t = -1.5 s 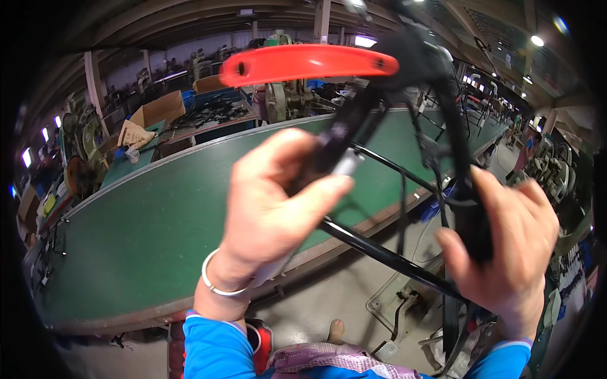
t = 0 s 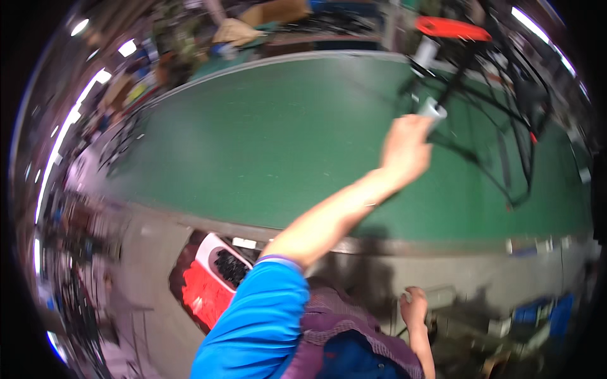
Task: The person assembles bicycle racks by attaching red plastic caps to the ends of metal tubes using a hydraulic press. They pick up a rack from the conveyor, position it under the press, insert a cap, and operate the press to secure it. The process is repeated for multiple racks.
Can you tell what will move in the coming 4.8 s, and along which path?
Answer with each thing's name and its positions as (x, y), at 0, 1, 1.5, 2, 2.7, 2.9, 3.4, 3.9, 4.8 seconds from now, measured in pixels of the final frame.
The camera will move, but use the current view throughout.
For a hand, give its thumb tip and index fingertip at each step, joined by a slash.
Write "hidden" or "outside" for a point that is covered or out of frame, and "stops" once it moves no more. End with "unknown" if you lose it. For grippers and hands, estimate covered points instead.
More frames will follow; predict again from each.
black tube rack with red plastic plate: (479, 99) (556, 186) stops
left hand: (426, 147)/(428, 121) (325, 291)/(329, 289) (381, 339)/(384, 338) (370, 332)/(376, 328) (360, 335)/(363, 335) (356, 335)/(360, 334) (348, 332)/(350, 329) (342, 341)/(346, 338) (332, 357)/(335, 352)
right hand: (404, 297)/(407, 289) outside outside outside outside outside outside outside outside

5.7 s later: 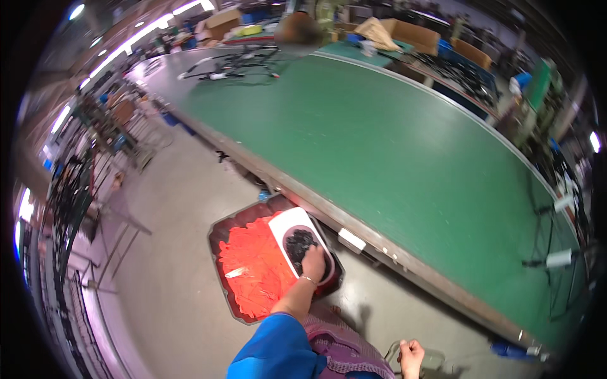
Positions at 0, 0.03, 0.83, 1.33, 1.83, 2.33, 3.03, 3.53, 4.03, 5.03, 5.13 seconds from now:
small black plastic cap: (315, 246) (315, 246) (322, 213) (339, 198) stops
left hand: (318, 254)/(319, 251) (319, 255)/(320, 252) (325, 213)/(318, 209) (340, 200)/(335, 195) stops
right hand: (400, 343)/(403, 351) (400, 340)/(402, 346) (454, 265)/(463, 261) (449, 273)/(459, 269) (449, 273)/(457, 268) (452, 272)/(458, 269) (451, 274)/(457, 270) stops

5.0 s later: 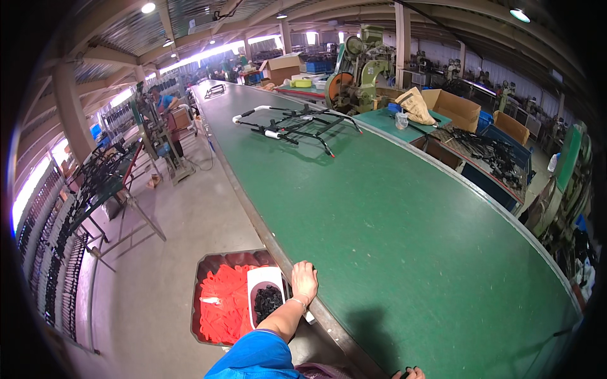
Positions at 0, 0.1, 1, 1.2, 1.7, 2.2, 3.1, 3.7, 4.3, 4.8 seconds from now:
right hand: (404, 372)/(411, 368) (403, 372)/(411, 369) (400, 374)/(402, 377) stops

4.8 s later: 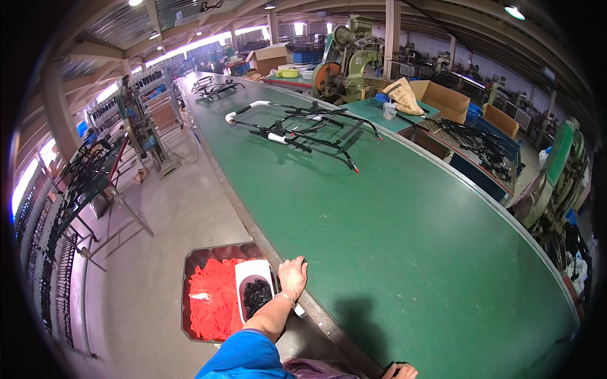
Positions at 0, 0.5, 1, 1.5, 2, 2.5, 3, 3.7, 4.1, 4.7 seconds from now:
right hand: (396, 364)/(396, 367) (397, 364)/(397, 368) (393, 351)/(398, 354) (336, 321)/(343, 319) (334, 320)/(338, 319) stops

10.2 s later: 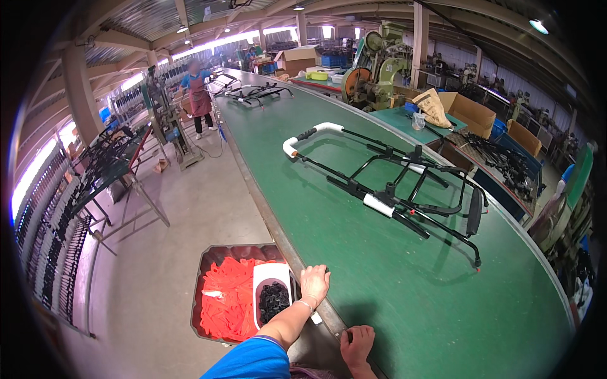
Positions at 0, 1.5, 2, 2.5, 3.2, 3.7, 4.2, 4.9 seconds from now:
black tube rack with white-wrapped handle: (396, 185) (396, 185) (396, 185) (396, 185) (396, 185) (402, 192) (404, 192) (358, 249)
small black plastic cap: (327, 270) (328, 269) (326, 268) (327, 268) (323, 271) (328, 271) (327, 268) (302, 244)
left hand: (329, 274)/(325, 270) (329, 273)/(325, 269) (328, 272)/(324, 269) (329, 271)/(325, 268) (325, 273)/(321, 270) (329, 274)/(326, 272) (329, 271)/(326, 267) (295, 241)/(299, 237)
right hand: (345, 334)/(349, 334) (345, 331)/(349, 331) (345, 330)/(349, 330) (344, 329)/(349, 329) (364, 286)/(369, 281) (410, 232)/(411, 232) (409, 242)/(418, 239) (422, 280)/(444, 280)

